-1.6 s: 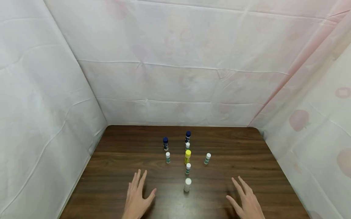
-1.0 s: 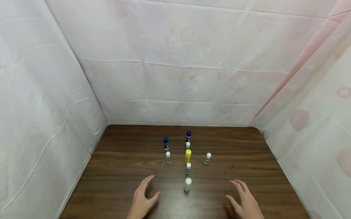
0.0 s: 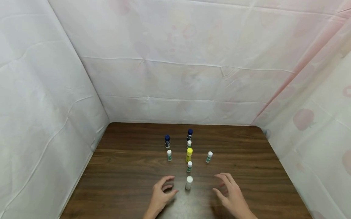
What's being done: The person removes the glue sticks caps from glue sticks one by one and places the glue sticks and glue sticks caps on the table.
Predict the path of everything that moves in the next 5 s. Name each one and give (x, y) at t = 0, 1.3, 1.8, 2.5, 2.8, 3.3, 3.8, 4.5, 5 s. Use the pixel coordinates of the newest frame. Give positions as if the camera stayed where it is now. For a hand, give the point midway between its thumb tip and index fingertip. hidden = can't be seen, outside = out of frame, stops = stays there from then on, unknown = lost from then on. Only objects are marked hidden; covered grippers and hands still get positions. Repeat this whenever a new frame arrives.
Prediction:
white glue stick: (189, 184) (189, 184) (189, 183) (186, 182) (186, 184) (184, 188) (181, 189) (173, 186) (163, 177)
clear plastic cap: (189, 179) (189, 180) (192, 178) (194, 180) (194, 182) (195, 188) (198, 189) (206, 192) (213, 194)
left hand: (176, 186) (189, 185) (190, 183) (189, 184) (188, 186) (186, 191) (182, 192) (173, 190) (163, 180)
right hand: (214, 186) (194, 183) (191, 180) (190, 183) (190, 186) (191, 192) (194, 194) (201, 196) (209, 198)

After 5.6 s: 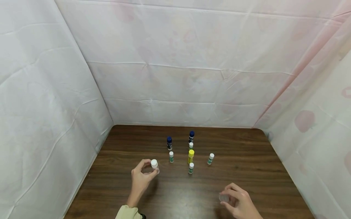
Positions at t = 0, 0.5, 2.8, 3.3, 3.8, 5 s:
white glue stick: (155, 166) (151, 157) (146, 148) stops
clear plastic cap: (224, 198) (230, 204) hidden hidden (240, 218) (240, 218)
left hand: (154, 168) (150, 159) (143, 150) (142, 155) (149, 160) (170, 170)
right hand: (221, 202) (226, 208) unknown

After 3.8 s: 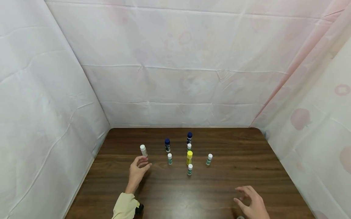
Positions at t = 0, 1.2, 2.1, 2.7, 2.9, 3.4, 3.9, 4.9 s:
left hand: (147, 162) (169, 172) (179, 172) (184, 171) (186, 171) (190, 171) stops
right hand: (235, 198) (216, 178) (205, 173) (201, 171) (199, 170) (195, 169) stops

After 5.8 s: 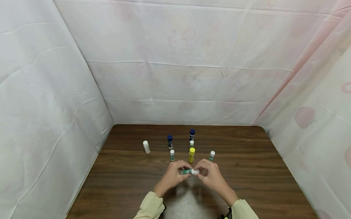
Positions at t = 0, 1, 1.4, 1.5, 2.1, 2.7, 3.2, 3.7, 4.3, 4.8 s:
small green and white glue stick: (188, 172) (179, 171) (175, 168) (173, 167) (160, 162) (152, 161) (147, 160) stops
small white cap: (196, 172) (198, 174) (201, 175) (202, 175) (208, 178) (215, 181) (222, 184) (229, 189) (234, 197) (235, 200)
left hand: (192, 174) (180, 174) (174, 170) (172, 169) (159, 165) (151, 163) (146, 162) stops
right hand: (194, 174) (196, 177) (200, 177) (201, 178) (207, 181) (214, 184) (220, 187) (227, 193) (232, 200) (233, 203)

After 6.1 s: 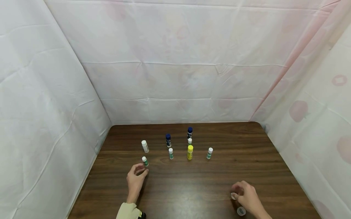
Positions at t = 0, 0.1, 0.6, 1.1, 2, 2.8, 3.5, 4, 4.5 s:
left hand: (144, 169) (145, 170) (154, 172) (164, 170) (174, 166) (182, 162) (188, 157) stops
right hand: (232, 195) (232, 193) (227, 183) (220, 175) (208, 165) (199, 156) unknown

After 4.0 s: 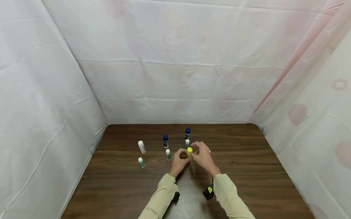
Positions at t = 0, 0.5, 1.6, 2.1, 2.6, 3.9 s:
yellow glue stick: (189, 153) (189, 153) (189, 160) (188, 164) (187, 166) (185, 166)
left hand: (189, 157) (187, 158) (188, 164) (186, 169) (184, 171) (183, 171)
right hand: (190, 151) (190, 152) (192, 158) (192, 163) (191, 165) (188, 167)

